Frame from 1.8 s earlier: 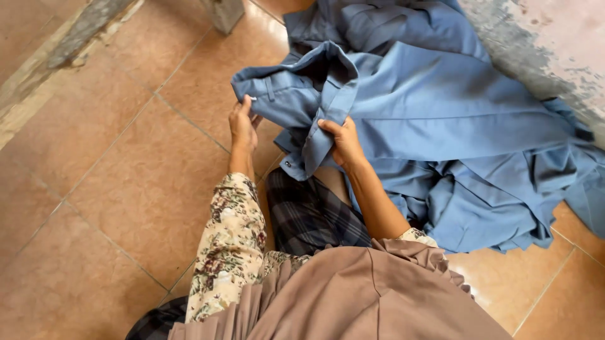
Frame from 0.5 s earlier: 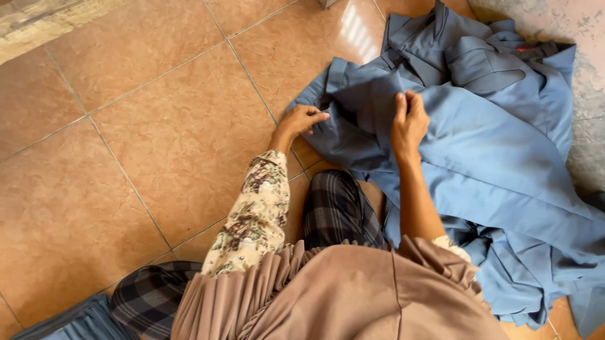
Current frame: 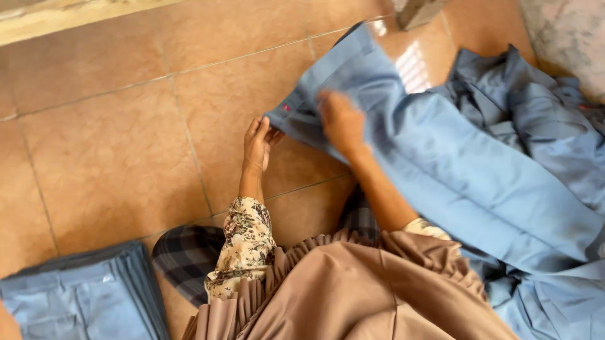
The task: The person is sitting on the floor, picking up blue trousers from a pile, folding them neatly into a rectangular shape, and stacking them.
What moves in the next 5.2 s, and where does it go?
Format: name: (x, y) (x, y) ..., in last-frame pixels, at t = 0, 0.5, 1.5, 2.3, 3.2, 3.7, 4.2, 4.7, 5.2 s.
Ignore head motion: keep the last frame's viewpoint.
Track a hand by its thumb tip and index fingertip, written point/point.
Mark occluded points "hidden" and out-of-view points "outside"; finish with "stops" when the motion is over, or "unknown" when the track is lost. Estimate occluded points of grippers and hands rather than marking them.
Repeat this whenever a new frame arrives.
blue trousers: (454, 175) (416, 166) (284, 147) (222, 155) (218, 156) (222, 149) (219, 156) (207, 157) (224, 121)
left hand: (270, 118)/(273, 116) (274, 163)/(252, 168) (213, 178)/(234, 193) (115, 196)/(131, 190) (257, 194)/(256, 187) (250, 178)/(249, 174) (251, 193)/(249, 187) (237, 186)/(235, 182) (204, 162)/(207, 150)
right hand: (323, 106)/(325, 106) (287, 186)/(285, 171) (278, 176)/(268, 170) (319, 188)/(304, 174) (348, 146)/(358, 141) (356, 132)/(363, 135) (351, 163)/(360, 160) (327, 137)/(335, 129) (346, 101)/(349, 91)

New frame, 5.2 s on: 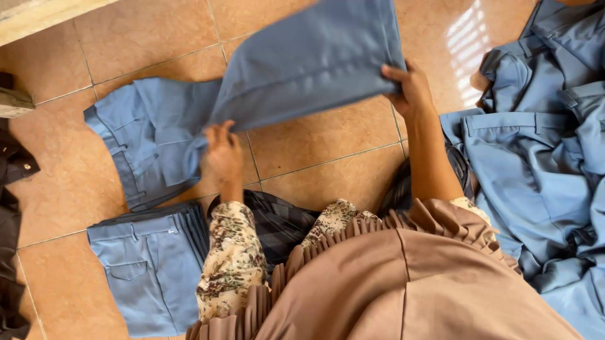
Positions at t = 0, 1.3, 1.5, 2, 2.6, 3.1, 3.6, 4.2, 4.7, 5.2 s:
blue trousers: (251, 94) (245, 138) (245, 138) (253, 141) (303, 145) (246, 162) (256, 167) (256, 167) (263, 160) (284, 156)
left hand: (232, 137)/(234, 124) (300, 115)/(292, 91) (301, 118)/(290, 95) (314, 152)/(302, 138) (408, 152)/(395, 136) (277, 158)/(281, 162) (313, 163)/(305, 146) (324, 143)/(317, 124) (306, 170)/(291, 156) (329, 172)/(317, 160)
right hand: (384, 70)/(389, 57) (396, 113)/(403, 93) (406, 118)/(416, 103) (416, 116)/(423, 111) (475, 89)/(482, 68) (298, 164)/(303, 145) (321, 159)/(320, 143) (340, 139)/(339, 119) (396, 136)/(408, 125) (412, 125)/(413, 114)

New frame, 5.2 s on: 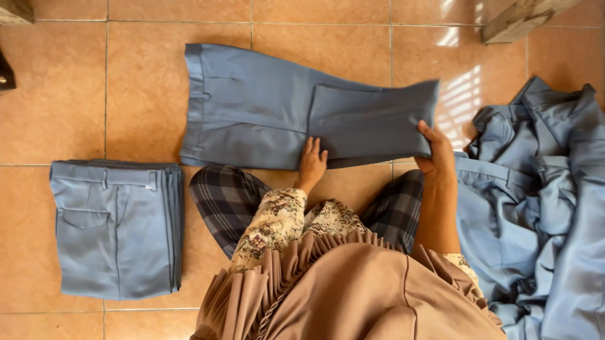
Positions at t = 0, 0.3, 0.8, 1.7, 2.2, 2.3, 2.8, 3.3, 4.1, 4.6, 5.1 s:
blue trousers: (302, 113) (343, 115) (310, 121) (303, 131) (290, 109) (322, 100) (348, 98) (348, 99) (349, 99) (349, 108) (361, 110)
left hand: (326, 152)/(318, 138) (373, 149)/(370, 140) (273, 139)/(262, 139) (269, 156)/(267, 156) (312, 79)/(289, 63) (325, 77)/(314, 58) (283, 138)/(270, 132) (290, 141)/(282, 139) (291, 134)/(287, 134) (293, 141)/(285, 142) (347, 154)/(352, 136)
right hand: (422, 124)/(424, 115) (412, 99)/(422, 82) (327, 144)/(333, 127) (338, 184)/(337, 155) (338, 163)/(332, 161) (351, 156)/(342, 155) (367, 166)/(371, 164) (378, 163)/(377, 165) (393, 150)/(397, 153) (386, 149)/(389, 155) (367, 146)/(377, 128)

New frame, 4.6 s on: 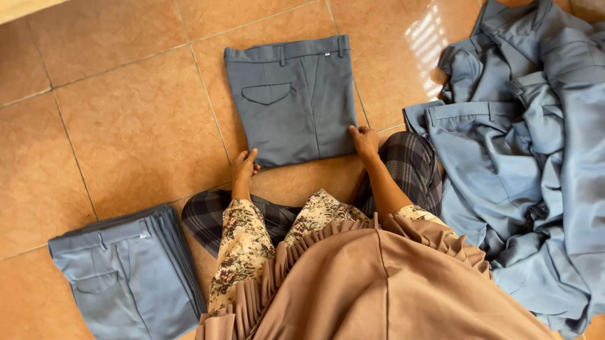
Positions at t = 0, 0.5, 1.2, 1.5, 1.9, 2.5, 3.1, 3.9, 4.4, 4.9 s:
blue trousers: (293, 102) (295, 107) (295, 107) (295, 118) (294, 122) (281, 147) (61, 295) (124, 308) (113, 310) (113, 310)
left hand: (257, 150)/(251, 153) (307, 148)/(305, 129) (269, 123)/(260, 104) (258, 133)/(247, 126) (313, 170)/(311, 176) (275, 177)/(270, 179) outside outside outside (137, 241)/(106, 246)
right hand: (350, 127)/(356, 131) (324, 134)/(327, 113) (318, 111)/(327, 88) (348, 111)/(361, 90) (324, 168)/(345, 150) (340, 108)/(342, 108) (56, 194)/(69, 176) (145, 252)/(151, 234) (133, 285)/(105, 282) (171, 208)/(151, 193)

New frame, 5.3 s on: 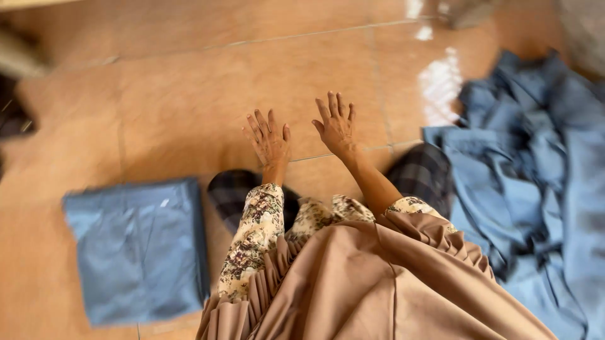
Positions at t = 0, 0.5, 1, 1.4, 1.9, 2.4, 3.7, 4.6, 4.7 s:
blue trousers: (584, 189) (584, 189) outside (564, 215) outside outside (554, 202) (335, 128) (318, 128)
left hand: (287, 125)/(271, 111) (440, 169)/(448, 152) (498, 159)/(496, 149) (453, 137)/(451, 121) (533, 115)/(559, 97) (555, 101)/(553, 99) (404, 75)/(410, 66) (211, 175)/(214, 162) (200, 180)/(201, 167)
right hand: (314, 122)/(319, 99) (462, 168)/(483, 160) (535, 180)/(543, 167) (473, 197)/(474, 183) (575, 157)/(584, 147) (600, 146)/(599, 135) (535, 173)/(540, 167) (354, 159)/(351, 161) (342, 163)/(339, 164)

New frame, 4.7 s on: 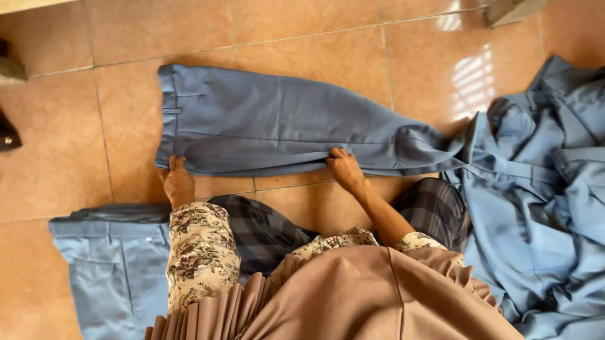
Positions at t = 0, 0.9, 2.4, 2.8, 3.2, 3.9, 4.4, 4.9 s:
blue trousers: (302, 125) (247, 120) (262, 125) (262, 123) (261, 131) (312, 134) (272, 141) (267, 147)
left hand: (183, 173)/(185, 160) (207, 114)/(221, 118) (271, 166)/(269, 163) (275, 170)/(273, 166) (278, 177)/(276, 173) (377, 163)/(376, 144) (295, 135)/(309, 141) (293, 156)/(283, 141)
right hand: (330, 162)/(327, 163) (358, 152)/(361, 154) (387, 161)/(392, 152) (388, 158)/(395, 150) (375, 148)/(392, 144) (464, 136)/(477, 110) (315, 149)/(330, 120) (356, 143)/(364, 127)

